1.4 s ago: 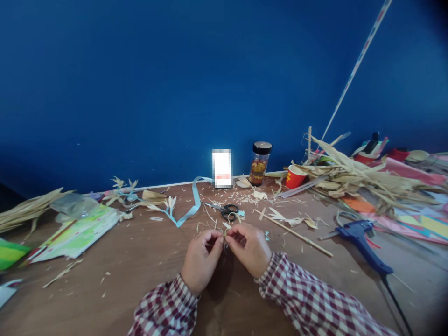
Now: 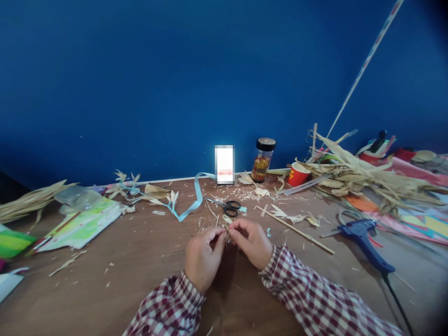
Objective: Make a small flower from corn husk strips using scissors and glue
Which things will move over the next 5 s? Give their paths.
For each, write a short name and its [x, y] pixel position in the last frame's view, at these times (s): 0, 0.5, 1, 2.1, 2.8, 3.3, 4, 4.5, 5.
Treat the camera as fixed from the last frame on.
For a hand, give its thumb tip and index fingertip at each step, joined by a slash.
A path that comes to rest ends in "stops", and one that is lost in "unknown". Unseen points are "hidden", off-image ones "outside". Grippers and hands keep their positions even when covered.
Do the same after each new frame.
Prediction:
left hand: [226, 234]/[230, 233] [226, 240]/[230, 239] [227, 234]/[228, 236] [230, 234]/[232, 247] [228, 233]/[231, 240] [228, 235]/[234, 238] [227, 236]/[229, 246] [228, 236]/[232, 240] [228, 239]/[227, 220]

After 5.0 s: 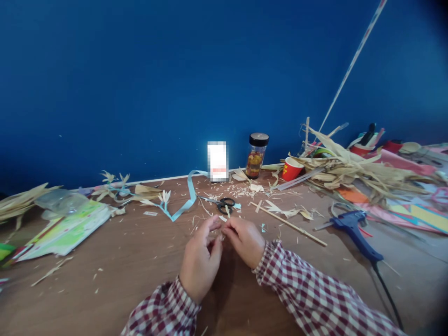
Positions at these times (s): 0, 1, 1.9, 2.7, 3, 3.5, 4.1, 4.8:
left hand: [220, 238]/[220, 218] [221, 235]/[223, 238] [221, 236]/[225, 238] [221, 236]/[221, 239] [221, 236]/[221, 239] [222, 236]/[222, 238] [221, 234]/[222, 235] [222, 236]/[222, 240]

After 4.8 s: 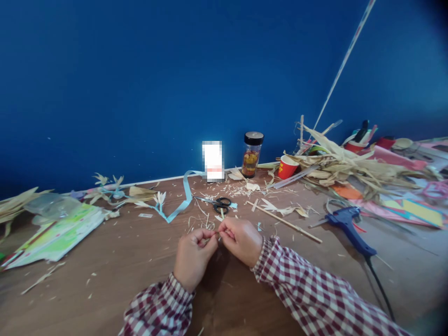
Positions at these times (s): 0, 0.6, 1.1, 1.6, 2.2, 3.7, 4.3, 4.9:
left hand: [218, 236]/[218, 240] [212, 228]/[216, 234] [214, 229]/[215, 229] [213, 231]/[216, 227] [212, 231]/[214, 224] [213, 233]/[215, 230] [214, 233]/[217, 228] [216, 233]/[218, 229]

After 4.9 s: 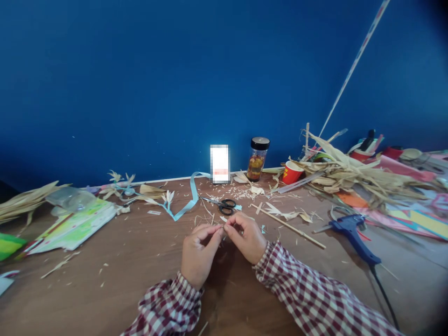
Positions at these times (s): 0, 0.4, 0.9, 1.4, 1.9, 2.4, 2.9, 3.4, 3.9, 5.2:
thin corn husk strip: [223, 227] [218, 234] [210, 226] [197, 256] [217, 255] [218, 257] [222, 257] [230, 229] [229, 228] [225, 251]
left hand: [222, 231]/[224, 228] [217, 225]/[218, 223] [194, 211]/[193, 208] [204, 217]/[204, 214] [222, 229]/[219, 209] [225, 232]/[222, 213] [227, 232]/[224, 216] [229, 237]/[231, 242] [228, 240]/[220, 235] [228, 237]/[228, 231]
right hand: [227, 226]/[227, 229] [222, 231]/[222, 234] [225, 229]/[225, 238] [237, 212]/[235, 207] [227, 230]/[221, 226] [227, 230]/[223, 231] [227, 227]/[225, 231] [234, 214]/[232, 219] [239, 209]/[236, 213] [226, 228]/[225, 232]

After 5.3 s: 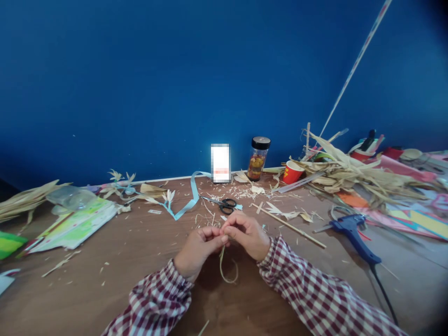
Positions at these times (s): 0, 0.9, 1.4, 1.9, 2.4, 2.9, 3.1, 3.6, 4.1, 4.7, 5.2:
thin corn husk strip: [222, 259] [215, 234] [218, 237] [220, 235] [222, 236] [228, 245] [217, 237] [214, 230] [217, 229] [219, 228] [217, 235]
left hand: [229, 236]/[229, 237] [214, 221]/[217, 216] [215, 222]/[219, 219] [213, 219]/[214, 215] [210, 219]/[213, 217] [209, 221]/[212, 216] [204, 218]/[207, 212] [195, 213]/[198, 207] [204, 216]/[206, 212] [205, 218]/[207, 214] [206, 219]/[208, 214]
right hand: [227, 227]/[224, 230] [220, 236]/[220, 237] [222, 232]/[216, 245] [221, 235]/[224, 237] [222, 229]/[221, 244] [219, 231]/[222, 251] [219, 236]/[223, 251] [224, 230]/[225, 243] [215, 247]/[222, 230] [226, 226]/[224, 238] [221, 231]/[220, 247]

